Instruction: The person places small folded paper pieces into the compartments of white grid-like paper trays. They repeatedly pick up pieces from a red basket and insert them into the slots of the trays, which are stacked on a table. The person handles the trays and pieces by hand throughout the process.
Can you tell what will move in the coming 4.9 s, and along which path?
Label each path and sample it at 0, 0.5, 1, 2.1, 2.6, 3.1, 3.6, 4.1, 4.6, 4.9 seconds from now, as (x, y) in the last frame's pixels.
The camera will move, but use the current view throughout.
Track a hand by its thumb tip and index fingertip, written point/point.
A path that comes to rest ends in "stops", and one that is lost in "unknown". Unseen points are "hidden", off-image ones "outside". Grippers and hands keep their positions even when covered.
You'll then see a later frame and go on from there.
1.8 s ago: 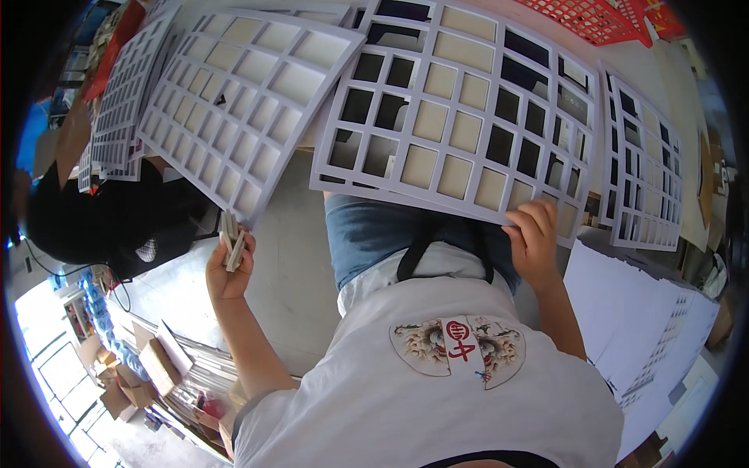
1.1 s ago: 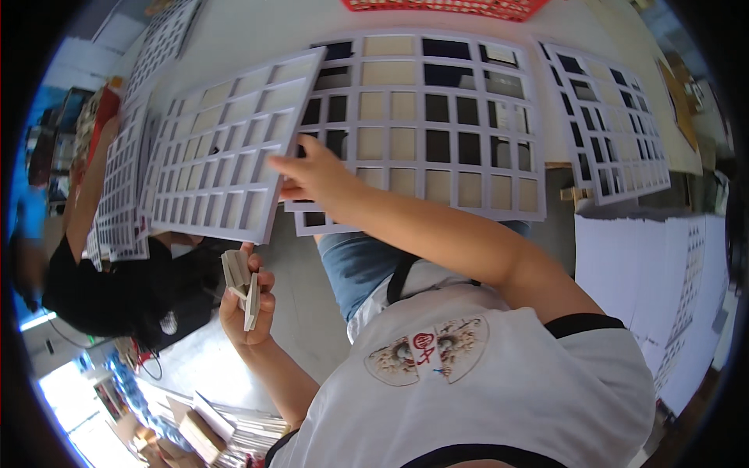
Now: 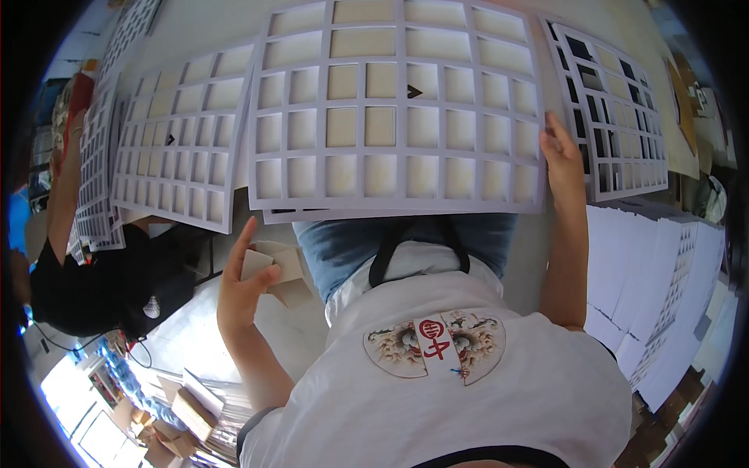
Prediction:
small bunch of cardboard pieces: (276, 269) (349, 240) (353, 253) (331, 248) (313, 240) (382, 251) (385, 242) (385, 239) (400, 227) (401, 223)
beige cardboard piece: hidden (346, 204) (346, 174) (340, 177) stops
left hand: (275, 271)/(253, 224) (356, 246)/(338, 199) (359, 254)/(352, 220) (334, 253)/(337, 218) (321, 242)/(305, 204) (391, 250)/(389, 210) (392, 236)/(383, 203) (390, 230)/(380, 199) (410, 223)/(401, 190) (409, 215)/(402, 187)
right hand: (544, 130)/(550, 112) (362, 213)/(352, 189) (351, 150)/(340, 144) (390, 201)/(379, 180) (359, 204)/(341, 184) (441, 156)/(431, 151) (442, 189)/(423, 171) (433, 225)/(425, 202) (478, 181)/(476, 170) (467, 192)/(466, 175)

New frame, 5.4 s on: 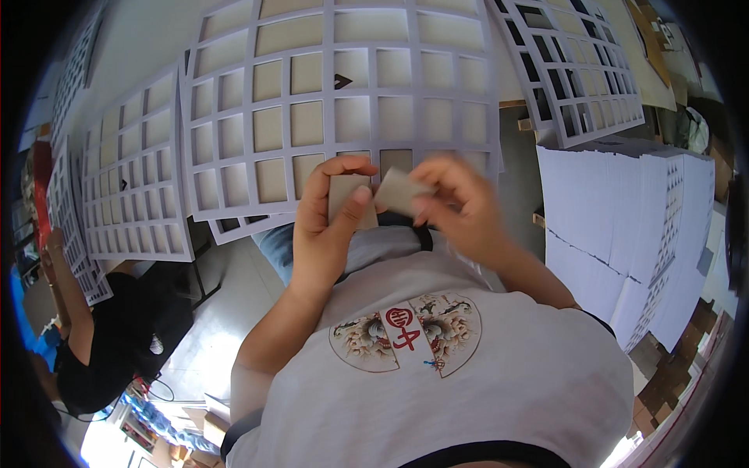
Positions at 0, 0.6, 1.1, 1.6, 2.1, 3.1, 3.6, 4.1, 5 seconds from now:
white grid tray: (133, 181) (133, 181) (133, 181) (133, 181) (124, 184) (100, 190) (115, 172) (261, 83) (351, 59)
small bunch of cardboard pieces: (351, 201) (369, 198) hidden hidden hidden hidden hidden hidden hidden
beige cardboard piece: (400, 193) (439, 170) (439, 157) (439, 157) (439, 157) hidden hidden hidden hidden
left hand: (363, 189)/(361, 159) (375, 204)/(360, 155) (389, 224)/(403, 192) (254, 199)/(258, 170) (158, 262)/(169, 256) (128, 254)/(137, 245) (160, 221)/(179, 205) (215, 219)/(222, 214) (169, 221)/(133, 186)
right hand: (424, 200)/(412, 181) (446, 181)/(440, 166) (491, 160)/(488, 141) (488, 167)/(499, 129) (492, 109)/(485, 69) (122, 156)/(160, 93) (140, 122)/(144, 86) (440, 4)/outside unknown

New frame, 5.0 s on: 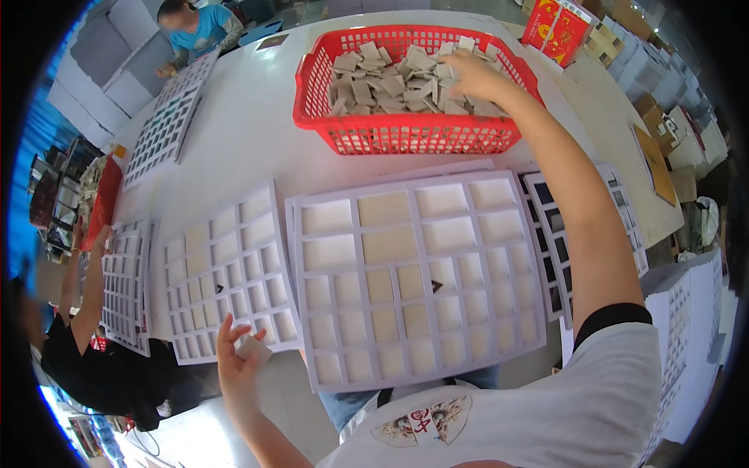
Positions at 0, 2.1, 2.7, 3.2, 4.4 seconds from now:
large bunch of cardboard pieces: (451, 73) (376, 229) (362, 245) (362, 247) (378, 250)
left hand: (258, 359)/(229, 318) (374, 247)/(329, 205) (390, 261)/(358, 222) (383, 261)/(349, 230) (391, 271)/(367, 222)
right hand: (456, 92)/(442, 61) (386, 236)/(376, 204) (367, 207)/(364, 219) (395, 214)/(381, 217) (416, 199)/(387, 198)

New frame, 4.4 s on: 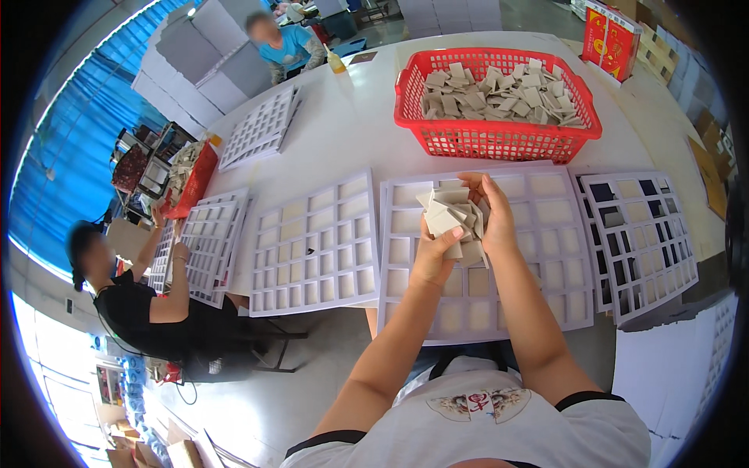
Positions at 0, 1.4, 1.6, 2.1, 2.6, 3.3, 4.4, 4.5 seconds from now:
large bunch of cardboard pieces: (453, 218) (348, 239) (331, 260) (324, 298) (352, 300) (360, 304) (435, 357) (439, 360)
beige cardboard piece: hidden (460, 288) (460, 288) (454, 316) (449, 320) (455, 318) stops
beige cardboard piece: hidden (473, 245) (473, 245) (473, 245) (473, 245) (478, 248) (497, 269) (498, 271)
left hand: (462, 231)/(446, 198) (349, 245)/(345, 230) (331, 266)/(322, 248) (323, 308)/(319, 286) (353, 311)/(349, 286) (356, 314)/(359, 293) (428, 381)/(437, 338) (432, 385)/(445, 337)
right hand: (484, 177)/(462, 178) (533, 247)/(535, 233) (492, 279)/(495, 261) (457, 304)/(454, 302) (458, 321)/(448, 313) (478, 250)/(476, 236) (497, 277)/(502, 267) (499, 272)/(503, 261)

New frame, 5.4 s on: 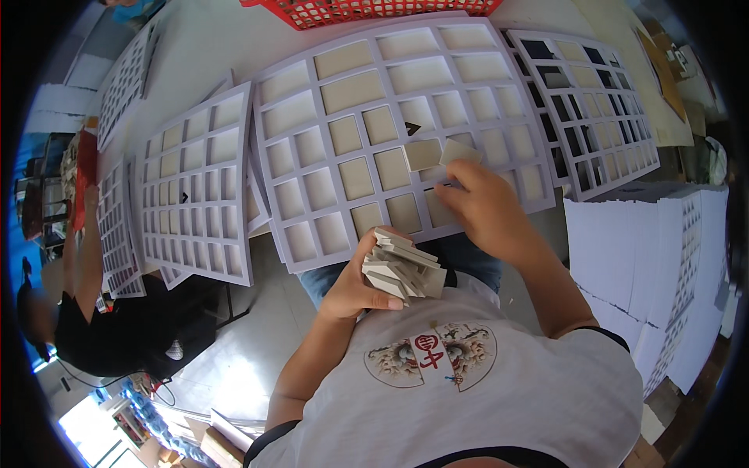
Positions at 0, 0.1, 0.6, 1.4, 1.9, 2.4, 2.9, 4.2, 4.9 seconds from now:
large bunch of cardboard pieces: (401, 267) (401, 267) (399, 272) (420, 267) (422, 263) (418, 261) (407, 242) (379, 206) (453, 265)
beige cardboard piece: (423, 154) (423, 154) (422, 155) (473, 194) stops
beige cardboard piece: hidden hidden hidden hidden hidden (522, 188) hidden (512, 196) (539, 179)
left hand: (398, 309)/(401, 236) (398, 309)/(401, 236) (393, 311)/(399, 236) (414, 306)/(424, 235) (416, 304)/(424, 233) (411, 300)/(418, 228) (413, 300)/(422, 231) (393, 242)/(381, 182) (443, 307)/(457, 238)
right hand: (454, 206)/(445, 192) (450, 214)/(440, 201) (424, 162)/(412, 131) (485, 193)/(482, 180) (491, 208)/(475, 191) (513, 194)/(518, 167) (522, 191)/(520, 162) (434, 227)/(427, 195) (547, 173)/(543, 167)

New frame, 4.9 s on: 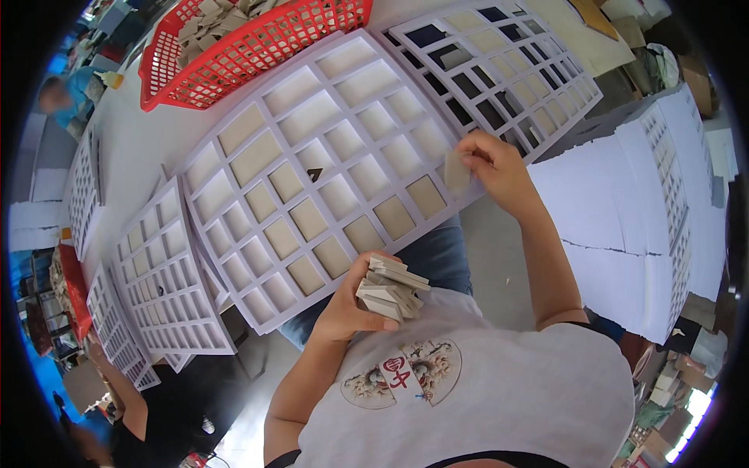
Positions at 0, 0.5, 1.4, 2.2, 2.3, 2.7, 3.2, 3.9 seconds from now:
white grid tray: (166, 281) (166, 281) (168, 293) (320, 210) (332, 199) (349, 197) (285, 236) (285, 236)
large bunch of cardboard pieces: (391, 289) (384, 280) (225, 379) (260, 387) (259, 373) (255, 340) (248, 345) (289, 349)
left hand: (392, 331)/(390, 261) (389, 323)/(386, 252) (227, 392)/(218, 365) (279, 425)/(255, 357) (275, 412)/(254, 340) (263, 375)/(254, 312) (254, 376)/(242, 317) (299, 384)/(290, 318)
right hand: (466, 160)/(460, 156) (471, 204)/(463, 190) (208, 317)/(226, 300) (470, 176)/(451, 140) (487, 157)/(468, 126) (471, 137)/(469, 110) (321, 270)/(294, 240) (311, 264)/(294, 266)

